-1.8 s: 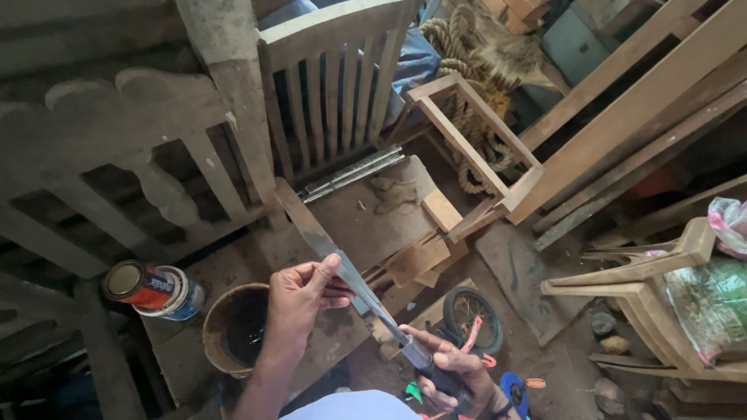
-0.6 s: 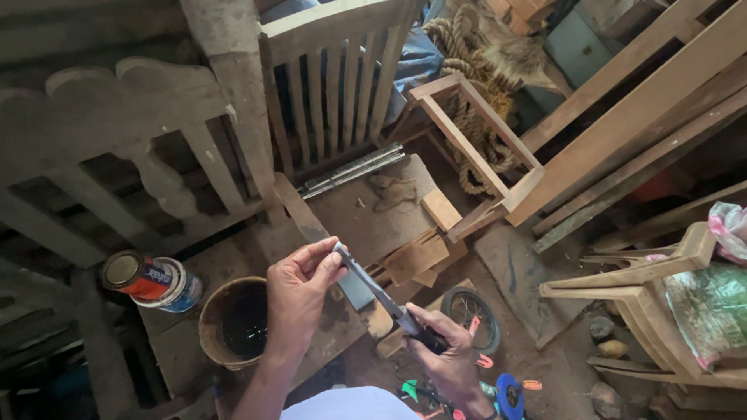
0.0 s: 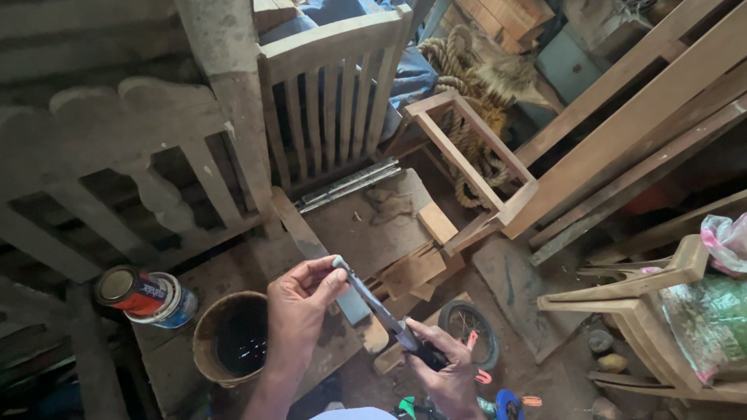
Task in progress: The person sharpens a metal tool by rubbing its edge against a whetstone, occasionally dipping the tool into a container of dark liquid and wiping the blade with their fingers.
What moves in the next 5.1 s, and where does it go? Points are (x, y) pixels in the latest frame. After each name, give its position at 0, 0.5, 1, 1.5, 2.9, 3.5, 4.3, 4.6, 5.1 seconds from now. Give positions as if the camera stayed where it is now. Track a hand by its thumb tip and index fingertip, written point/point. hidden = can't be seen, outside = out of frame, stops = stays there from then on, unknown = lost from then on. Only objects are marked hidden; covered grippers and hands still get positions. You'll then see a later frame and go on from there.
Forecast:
metal chisel with dark handle: (392, 324) (393, 329) (366, 328) (301, 367) (310, 346) (413, 327) (410, 321) (389, 309) (372, 287)
left hand: (342, 272)/(343, 259) (333, 264)/(340, 262) (255, 304)/(267, 309) (251, 336)/(245, 341) (247, 322)/(256, 320) (354, 321)/(354, 282) (352, 320)/(356, 284) (355, 325)/(355, 282) (346, 302)/(341, 266)
right hand: (406, 358)/(411, 321) (403, 364)/(410, 321) (379, 365)/(379, 330) (328, 392)/(317, 377) (328, 383)/(320, 341) (429, 361)/(420, 322) (425, 341)/(411, 306) (407, 331)/(386, 301) (393, 317)/(375, 286)

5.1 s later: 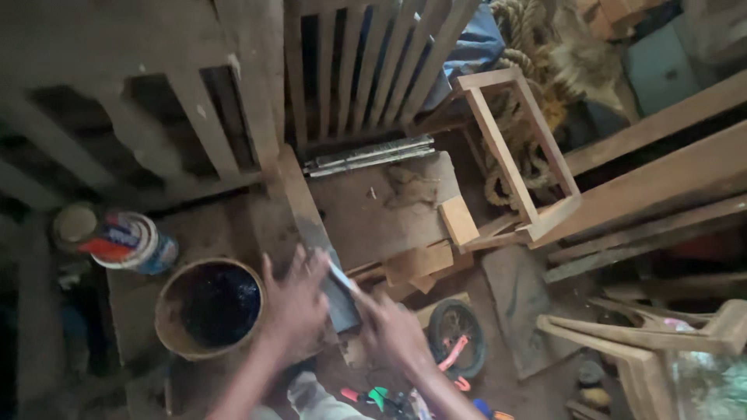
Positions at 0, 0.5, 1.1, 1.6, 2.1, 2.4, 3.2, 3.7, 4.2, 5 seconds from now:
metal chisel with dark handle: (355, 292) (356, 304) (346, 274) (348, 292) (359, 312) (342, 291) (358, 309) (370, 336) (364, 346) (339, 272)
left hand: (322, 302)/(325, 260) (329, 315)/(327, 270) (317, 286)/(316, 244) (320, 302)/(318, 257) (327, 323)/(323, 273) (310, 299)/(306, 254) (323, 322)/(318, 276) (332, 344)/(329, 295) (325, 353)/(323, 302) (308, 285)/(307, 242)
right hand: (370, 329)/(358, 292) (376, 342)/(360, 304) (362, 308)/(346, 276) (365, 326)/(350, 293) (377, 343)/(356, 306) (355, 318)/(340, 285) (375, 344)/(352, 306) (383, 362)/(360, 320) (384, 376)/(358, 332) (358, 308)/(341, 275)

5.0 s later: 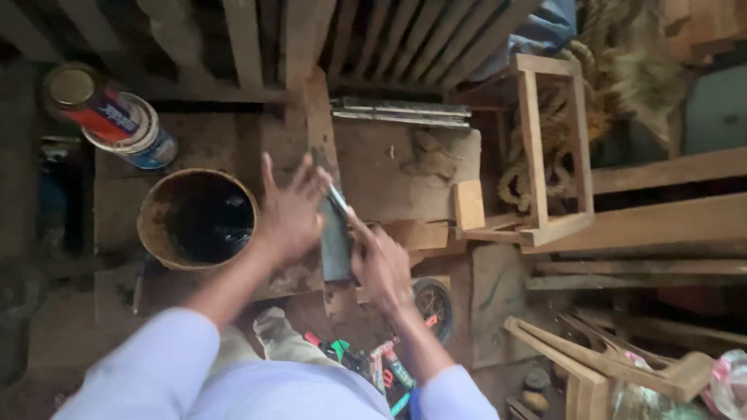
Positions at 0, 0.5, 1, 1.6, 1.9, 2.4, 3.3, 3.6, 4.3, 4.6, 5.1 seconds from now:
metal chisel with dark handle: (351, 217) (354, 247) (355, 254) (333, 279) (315, 304) (274, 322) (277, 332) (281, 340) (268, 327) (283, 303) (257, 275)
left hand: (317, 221)/(326, 178) (316, 251)/(326, 205) (317, 258)/(329, 209) (303, 225)/(285, 164) (293, 246)/(283, 179) (253, 256)/(241, 198) (254, 269)/(244, 215) (258, 270)/(257, 214) (210, 200)/(221, 203) (223, 191)/(226, 199) (210, 188)/(222, 199)
right hand: (361, 258)/(353, 220) (361, 285)/(355, 251) (364, 291)/(355, 253) (349, 285)/(328, 247) (333, 310)/(316, 265) (292, 322)/(283, 274) (288, 338)/(283, 285) (297, 331)/(284, 284) (281, 320)/(263, 282) (290, 288)/(280, 264) (265, 265)/(255, 245)

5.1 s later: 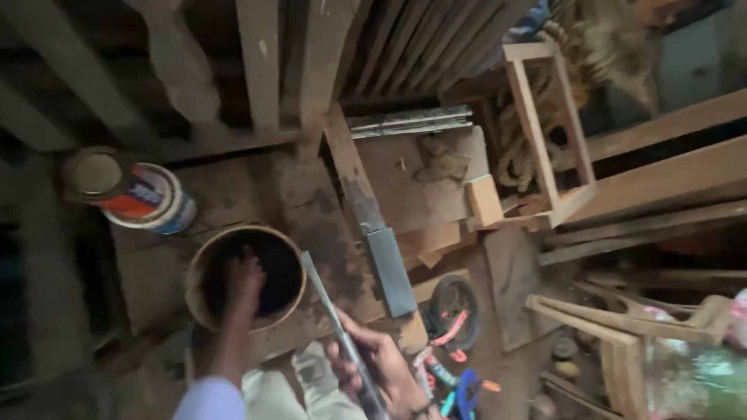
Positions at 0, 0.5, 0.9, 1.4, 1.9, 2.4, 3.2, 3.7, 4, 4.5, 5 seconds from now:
metal chisel with dark handle: (344, 339) (348, 351) (443, 367) (448, 365) (448, 375) (453, 381) (443, 311) (450, 317) (465, 372) (457, 361) (450, 346)
left hand: (250, 247)/(262, 255) (313, 318)/(317, 285) (403, 342)/(407, 305) (417, 341)/(406, 299) (417, 348)/(406, 307) (420, 354)/(414, 325) (407, 302)/(411, 286) (417, 302)/(414, 273) (427, 345)/(415, 302) (416, 333)/(414, 316) (411, 328)/(416, 312)
right hand: (352, 328)/(332, 308) (351, 328)/(335, 328) (444, 347)/(432, 350) (451, 343)/(424, 319) (451, 350)/(423, 329) (455, 358)/(428, 331) (441, 317)/(421, 293) (451, 302)/(426, 285) (459, 341)/(431, 321) (457, 334)/(431, 312) (449, 327)/(426, 305)

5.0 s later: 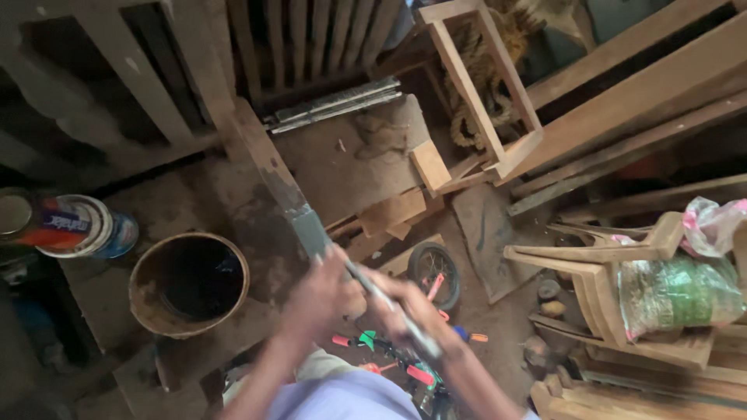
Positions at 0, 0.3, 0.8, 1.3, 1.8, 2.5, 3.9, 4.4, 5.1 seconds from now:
metal chisel with dark handle: (386, 302) (371, 267) (378, 289) (382, 297) (388, 323) (370, 269) (389, 335) (392, 322) (388, 303)
left hand: (350, 292)/(354, 277) (343, 262)/(336, 233) (347, 276)/(342, 253) (348, 293)/(352, 280) (342, 305)/(343, 278) (336, 266)/(339, 251) (351, 315)/(345, 294) (351, 309)/(356, 290) (300, 239)/(300, 220)
right hand: (377, 283)/(356, 268) (366, 257)/(343, 251) (369, 275)/(344, 265) (370, 280)/(346, 265) (376, 300)/(352, 283) (366, 261)/(343, 250) (377, 311)/(353, 293) (379, 304)/(354, 288) (395, 289)/(361, 259)

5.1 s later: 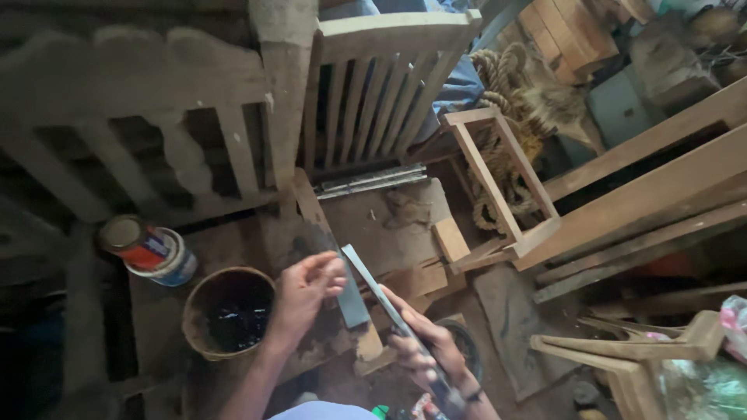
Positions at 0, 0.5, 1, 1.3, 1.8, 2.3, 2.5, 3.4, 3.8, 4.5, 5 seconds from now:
metal chisel with dark handle: (404, 328) (416, 378) (412, 379) (388, 342) (380, 313) (378, 309) (381, 315) (363, 276) (391, 335) (361, 280) (380, 315)
left hand: (335, 267)/(336, 254) (368, 288)/(372, 296) (356, 281)/(366, 291) (329, 311)/(322, 288) (342, 321)/(349, 284) (343, 328)/(347, 280) (354, 343)/(351, 290) (345, 292)/(338, 253) (362, 348)/(355, 302) (341, 295)/(332, 257) (356, 330)/(347, 284)
right hand: (410, 313)/(382, 289) (437, 380)/(402, 341) (428, 386)/(404, 341) (395, 361)/(387, 325) (390, 339)/(376, 304) (389, 335)/(374, 302) (399, 351)/(382, 314) (376, 311)/(364, 277) (401, 360)/(384, 320) (377, 312)/(362, 279) (394, 343)/(379, 309)

